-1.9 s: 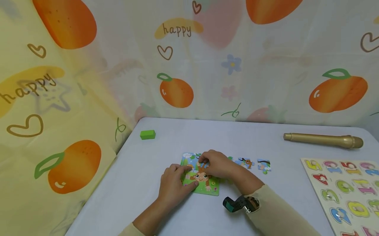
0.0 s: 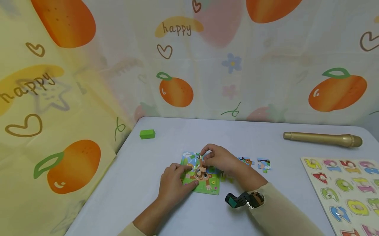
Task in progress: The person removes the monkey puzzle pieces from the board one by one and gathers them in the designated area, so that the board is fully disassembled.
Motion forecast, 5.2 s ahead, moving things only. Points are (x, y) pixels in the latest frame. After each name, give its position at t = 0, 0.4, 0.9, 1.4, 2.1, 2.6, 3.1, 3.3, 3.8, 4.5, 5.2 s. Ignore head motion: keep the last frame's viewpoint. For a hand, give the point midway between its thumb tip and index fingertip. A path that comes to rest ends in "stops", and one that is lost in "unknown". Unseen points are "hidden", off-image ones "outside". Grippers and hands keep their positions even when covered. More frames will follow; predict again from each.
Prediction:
jigsaw piece with monkey's eye and ear: (201, 170) (207, 163) (221, 162) (233, 169) (247, 179) (248, 178) (248, 178) (248, 178) (248, 178) (247, 181) (247, 181)
left hand: (191, 175) (191, 175) (191, 174) (191, 175) (191, 175) (192, 175) (192, 175) (192, 175) (192, 175) (193, 176) (202, 174)
right hand: (198, 158) (204, 154) (217, 152) (230, 158) (243, 170) (243, 171) (244, 172) (244, 172) (244, 171) (232, 165) (212, 164)

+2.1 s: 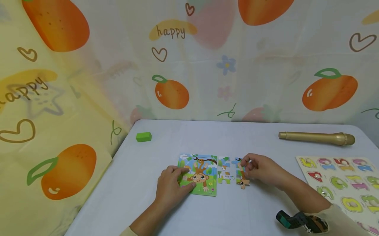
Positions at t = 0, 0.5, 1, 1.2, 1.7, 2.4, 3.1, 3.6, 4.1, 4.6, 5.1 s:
left hand: (188, 177) (188, 177) (188, 177) (188, 176) (189, 177) (190, 178) (198, 175) stops
right hand: (239, 171) (240, 172) (241, 172) (241, 173) (241, 171) (229, 165) (208, 165) (201, 170) (202, 172) (202, 169) (209, 162)

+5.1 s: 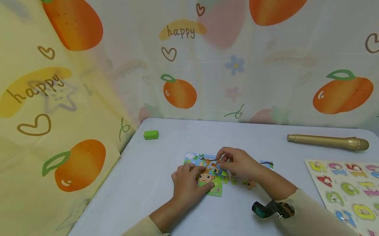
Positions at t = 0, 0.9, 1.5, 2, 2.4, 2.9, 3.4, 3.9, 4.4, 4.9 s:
jigsaw piece with monkey's eye and trees: (217, 170) (261, 176) (271, 184) stops
left hand: (205, 175) (206, 177) (206, 177) (206, 177) (206, 177) (206, 178) (198, 179) (184, 180) stops
right hand: (215, 162) (256, 169) (263, 178) (261, 178) (262, 179) (263, 173) (250, 174) (234, 174) (211, 168) (190, 173)

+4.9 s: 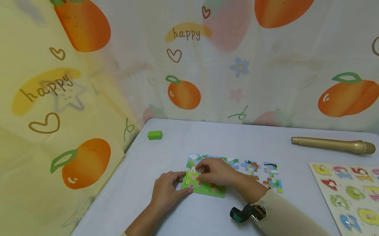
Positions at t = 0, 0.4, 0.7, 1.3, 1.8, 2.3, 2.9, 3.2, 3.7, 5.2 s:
green corner jigsaw piece with flowers: (189, 184) (189, 184) (189, 184) (189, 183) (189, 182) (189, 181) (192, 179) (201, 179) (217, 188) (233, 197)
right hand: (193, 173) (192, 177) (192, 177) (193, 177) (193, 176) (190, 174) (193, 170) (201, 171) (217, 177) (230, 188)

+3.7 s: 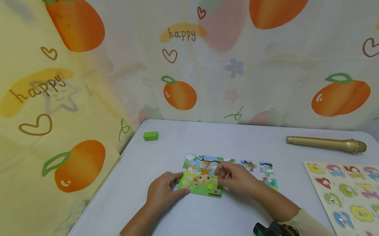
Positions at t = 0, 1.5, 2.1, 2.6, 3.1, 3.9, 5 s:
green corner jigsaw piece with flowers: (214, 188) (230, 197) stops
right hand: (213, 178) (227, 188) (226, 183) (210, 176) (194, 175) (198, 182) (199, 182)

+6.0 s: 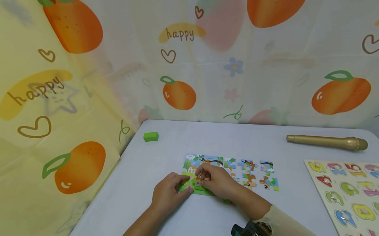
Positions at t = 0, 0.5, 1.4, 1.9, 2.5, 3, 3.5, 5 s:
green edge jigsaw piece with monkey's chin: (200, 186) (200, 186) (211, 187) (226, 189) (247, 199) (250, 204) stops
left hand: (187, 183) (187, 184) (188, 183) (188, 183) (188, 184) (188, 183) (187, 184) (202, 185)
right hand: (195, 178) (195, 178) (206, 179) (220, 181) (239, 190) (241, 197) (241, 198) (209, 176)

